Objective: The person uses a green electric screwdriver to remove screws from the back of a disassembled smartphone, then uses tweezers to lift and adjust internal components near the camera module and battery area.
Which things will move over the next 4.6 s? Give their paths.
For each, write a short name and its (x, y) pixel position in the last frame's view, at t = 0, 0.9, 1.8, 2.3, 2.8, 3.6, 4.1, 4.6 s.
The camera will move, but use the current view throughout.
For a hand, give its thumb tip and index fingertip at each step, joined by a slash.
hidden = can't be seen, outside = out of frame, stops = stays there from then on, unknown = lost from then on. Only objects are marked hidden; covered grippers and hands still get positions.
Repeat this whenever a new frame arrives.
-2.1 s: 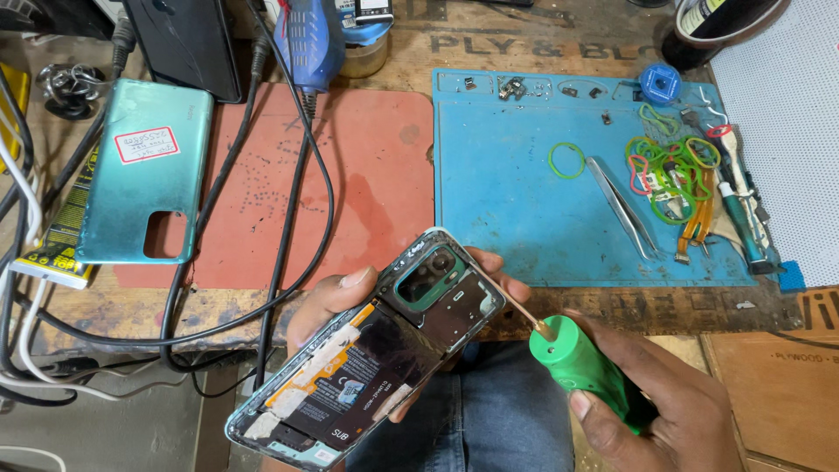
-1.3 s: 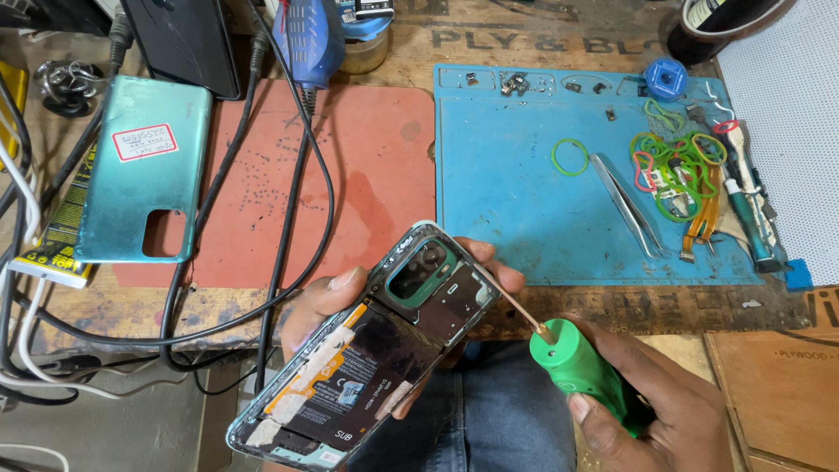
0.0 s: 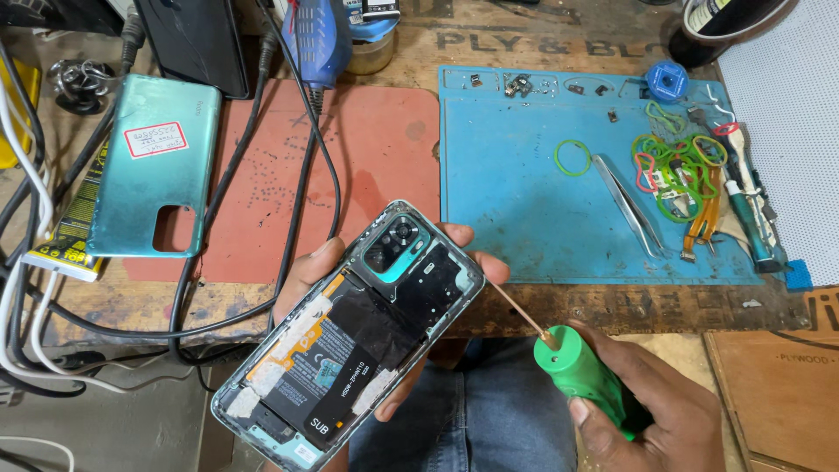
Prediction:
green electric screwdriver: (583, 379) (550, 399) (557, 396) (556, 396) (563, 392) (551, 400) (548, 407) (546, 405)
left hand: (326, 229)/(462, 232) (320, 227)/(454, 214) (329, 232)/(456, 218) (332, 234)/(460, 219) (334, 229)/(459, 214) (315, 234)/(446, 211) (315, 238)/(446, 205) (315, 233)/(447, 199)
right hand: (582, 400)/(587, 330) (550, 422)/(542, 347) (558, 417)/(552, 344) (556, 417)/(552, 343) (560, 411)/(562, 340) (554, 420)/(549, 350) (549, 430)/(540, 358) (549, 428)/(538, 360)

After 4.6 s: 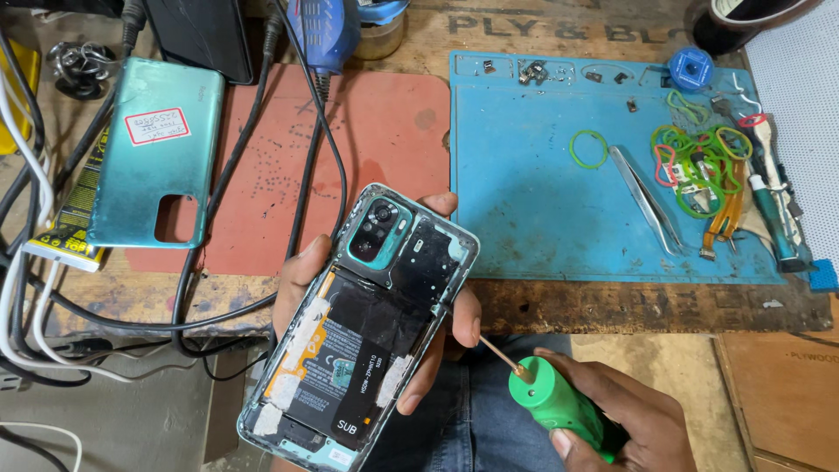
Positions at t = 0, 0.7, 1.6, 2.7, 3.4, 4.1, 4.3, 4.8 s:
smartphone with back cover removed: (358, 332) (357, 332) (447, 349) (454, 339) (387, 349) (380, 391) (382, 393) (385, 404)
green electric screwdriver: (556, 404) (559, 392) (606, 350) (611, 330) (590, 356) (635, 378) (629, 379) (628, 379)
left hand: (318, 226)/(458, 191) (312, 222)/(453, 188) (380, 359)/(437, 247) (386, 313)/(439, 260) (318, 314)/(400, 230) (353, 316)/(454, 261) (354, 326)/(458, 265) (373, 337)/(474, 288)
right hand: (558, 428)/(548, 357) (559, 416)/(559, 344) (538, 364)/(567, 306) (541, 348)/(582, 287) (586, 381)/(591, 307) (628, 400)/(636, 326) (620, 401)/(622, 331) (614, 403)/(621, 333)

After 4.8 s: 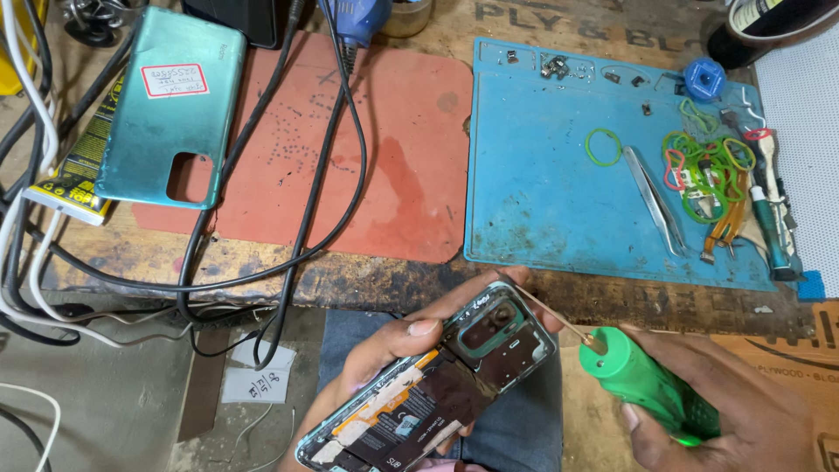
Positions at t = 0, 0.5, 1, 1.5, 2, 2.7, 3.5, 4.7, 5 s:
smartphone with back cover removed: (427, 387) (471, 368) (407, 221) (392, 224) (392, 205) (349, 249) (314, 278) (367, 195) (368, 196)
green electric screwdriver: (642, 382) (672, 355) (562, 373) (568, 406) (573, 410) (530, 410) (505, 416) (545, 407) (541, 407)
left hand: (426, 318)/(514, 281) (379, 262)/(545, 262) (320, 247)/(466, 215) (303, 256)/(455, 202) (301, 242)/(446, 183) (279, 335)/(386, 207) (271, 370)/(322, 207) (271, 229)/(427, 190) (271, 227)/(431, 193)
right hand: (628, 404)/(638, 337) (604, 353)/(632, 304) (552, 385)/(553, 315) (568, 432)/(575, 371) (566, 426)/(577, 367) (528, 439)/(537, 378) (501, 432)/(506, 378) (542, 426)/(546, 367) (540, 427)/(544, 366)

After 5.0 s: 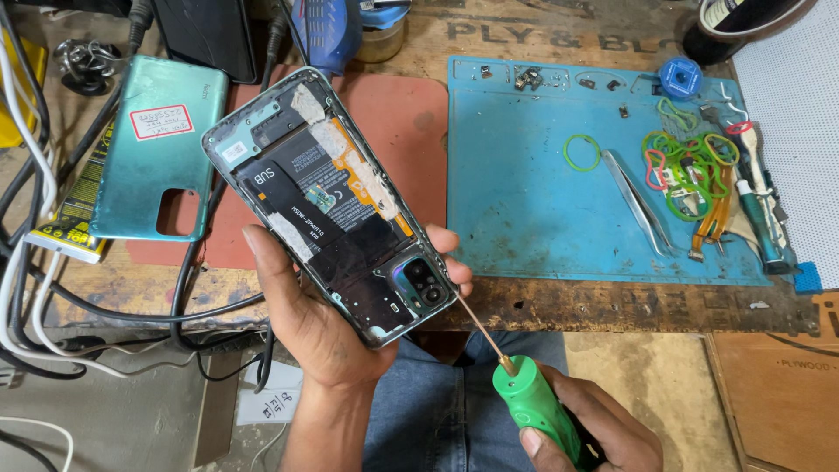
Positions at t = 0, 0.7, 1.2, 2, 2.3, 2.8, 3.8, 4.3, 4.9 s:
smartphone with back cover removed: (330, 207) (333, 208) (341, 212) (361, 215) (345, 214) (314, 210) (323, 203) (329, 205) (335, 206)
left hand: (240, 241)/(391, 201) (241, 237)/(393, 201) (250, 233)/(397, 199) (267, 224)/(419, 209) (252, 237)/(402, 199) (225, 249)/(368, 193) (230, 246)/(390, 196) (240, 243)/(389, 191) (244, 240)/(389, 191)

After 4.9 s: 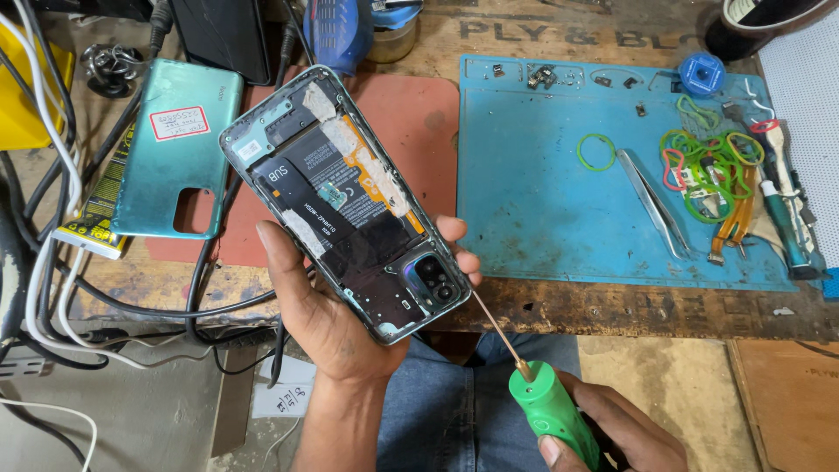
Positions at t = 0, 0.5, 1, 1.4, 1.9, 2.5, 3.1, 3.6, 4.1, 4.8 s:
smartphone with back cover removed: (345, 205) (352, 202) (346, 201) (348, 207) (355, 208) (363, 210) (378, 228) stops
green electric screwdriver: (552, 410) (549, 402) (547, 401) (549, 403) (544, 396) (543, 390) (561, 388) (559, 395) (543, 397) (527, 396)
left hand: (255, 238)/(399, 190) (249, 237)/(405, 190) (238, 245)/(399, 195) (238, 242)/(399, 193) (249, 235)/(406, 192) (272, 227)/(397, 181) (273, 201)/(405, 166) (277, 203)/(404, 173) (276, 210)/(400, 169) (281, 211)/(410, 172)
right hand: (546, 434)/(552, 375) (547, 424)/(553, 365) (541, 420)/(547, 363) (540, 418)/(548, 365) (539, 418)/(546, 360) (549, 417)/(556, 359) (561, 415)/(566, 355) (558, 428)/(561, 364) (535, 422)/(542, 362) (525, 421)/(527, 362)

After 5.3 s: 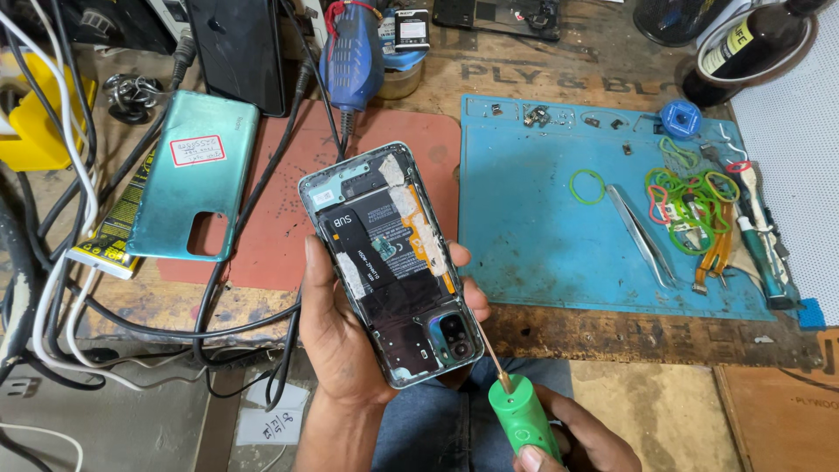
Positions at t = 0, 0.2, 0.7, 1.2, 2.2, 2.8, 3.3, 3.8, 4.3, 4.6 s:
green electric screwdriver: (524, 421) (525, 419) (526, 416) (590, 456) (627, 440) (592, 435) (545, 445) (542, 444) (538, 441) (535, 437)
left hand: (300, 243)/(422, 211) (300, 242)/(421, 209) (296, 248)/(417, 208) (303, 243)/(415, 209) (299, 236)/(414, 217) (304, 246)/(414, 237) (302, 256)/(421, 230) (297, 260)/(420, 228) (297, 266)/(418, 234) (298, 266)/(419, 236)
right hand: (525, 442)/(530, 396) (526, 445)/(531, 391) (528, 441)/(534, 388) (590, 458)/(586, 424) (616, 448)/(613, 413) (579, 452)/(601, 395) (541, 463)/(554, 404) (541, 467)/(553, 408) (536, 464)/(544, 404) (528, 456)/(541, 400)

